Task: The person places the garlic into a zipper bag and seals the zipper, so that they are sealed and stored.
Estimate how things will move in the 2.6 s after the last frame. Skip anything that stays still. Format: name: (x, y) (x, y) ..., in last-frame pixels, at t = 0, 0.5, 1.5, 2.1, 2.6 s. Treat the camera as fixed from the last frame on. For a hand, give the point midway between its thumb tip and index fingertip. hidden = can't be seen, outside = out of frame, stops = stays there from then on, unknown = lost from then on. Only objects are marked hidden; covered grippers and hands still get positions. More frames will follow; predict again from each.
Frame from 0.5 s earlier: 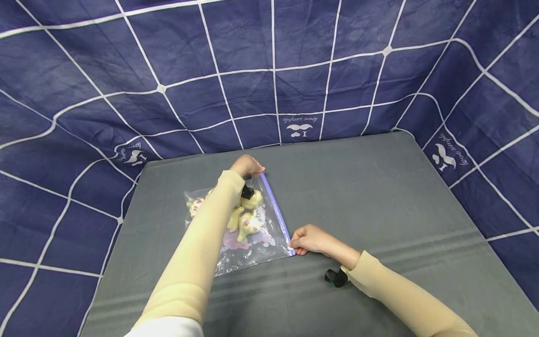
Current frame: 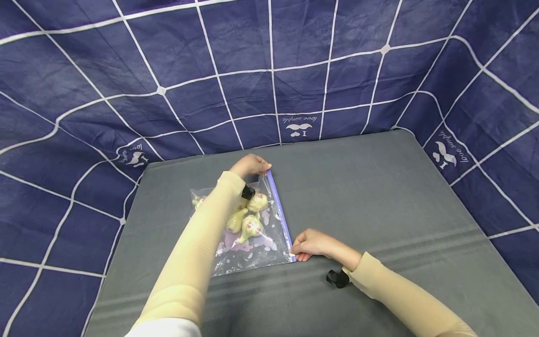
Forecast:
clear zipper bag of garlic with a purple seal: (239, 222) (235, 225) (235, 223) (259, 216) hidden
left hand: (265, 167) (217, 173) (185, 234) (208, 222) unknown
right hand: (288, 255) (281, 220) (278, 213) (303, 207) unknown

